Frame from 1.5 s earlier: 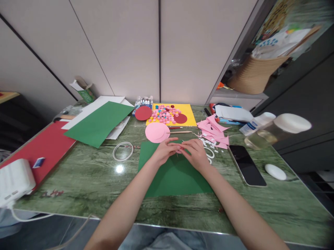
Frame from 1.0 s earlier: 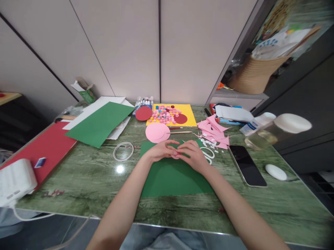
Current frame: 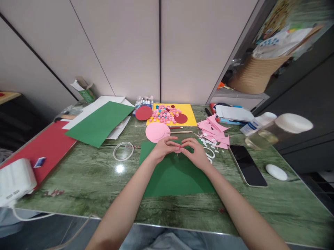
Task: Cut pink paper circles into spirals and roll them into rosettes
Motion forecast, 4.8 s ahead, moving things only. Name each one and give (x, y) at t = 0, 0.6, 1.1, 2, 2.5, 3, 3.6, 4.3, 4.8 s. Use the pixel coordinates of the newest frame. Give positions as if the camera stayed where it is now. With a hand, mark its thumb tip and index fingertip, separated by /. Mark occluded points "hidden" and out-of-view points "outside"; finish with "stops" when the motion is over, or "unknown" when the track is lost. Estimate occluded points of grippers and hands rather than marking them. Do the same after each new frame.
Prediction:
left hand: (179, 148)/(178, 139) (181, 148)/(179, 140) (182, 147)/(179, 141) (181, 155)/(180, 146) (184, 149)/(181, 144) (184, 148)/(182, 144) (182, 151)/(181, 149) (182, 145)/(182, 144) (184, 145)/(182, 143)

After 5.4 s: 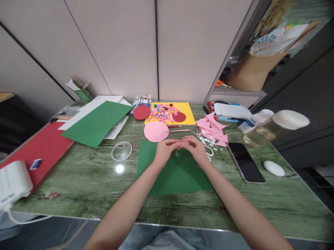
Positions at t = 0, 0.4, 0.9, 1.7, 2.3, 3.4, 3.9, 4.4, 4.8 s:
pink paper spiral rosette: (181, 144) (176, 138) (175, 138) (181, 144) (180, 146) (182, 144) (183, 143) (181, 142) (181, 145)
left hand: (181, 143)/(182, 141) (174, 138)/(175, 136) (174, 138)/(174, 135) (180, 143)/(181, 141) (182, 147)/(183, 145) (183, 145)/(182, 143) (182, 144)/(182, 142) (181, 144)/(181, 142) (180, 148)/(182, 146)
right hand: (183, 143)/(181, 144) (179, 148)/(179, 147) (178, 151)/(179, 151) (214, 130)/(214, 129) (185, 146)/(181, 144) (185, 143)/(184, 143) (184, 145)/(183, 143) (190, 140)/(187, 136) (183, 146)/(181, 144)

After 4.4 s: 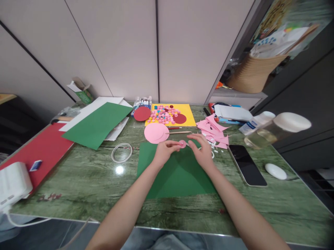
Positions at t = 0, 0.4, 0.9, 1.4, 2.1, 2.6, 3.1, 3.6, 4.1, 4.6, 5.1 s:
right hand: (190, 142)/(187, 138) (184, 148)/(182, 146) (184, 145)/(182, 144) (184, 149)/(182, 147) (184, 147)/(183, 145) (184, 150)/(183, 148) (184, 147)/(183, 146) stops

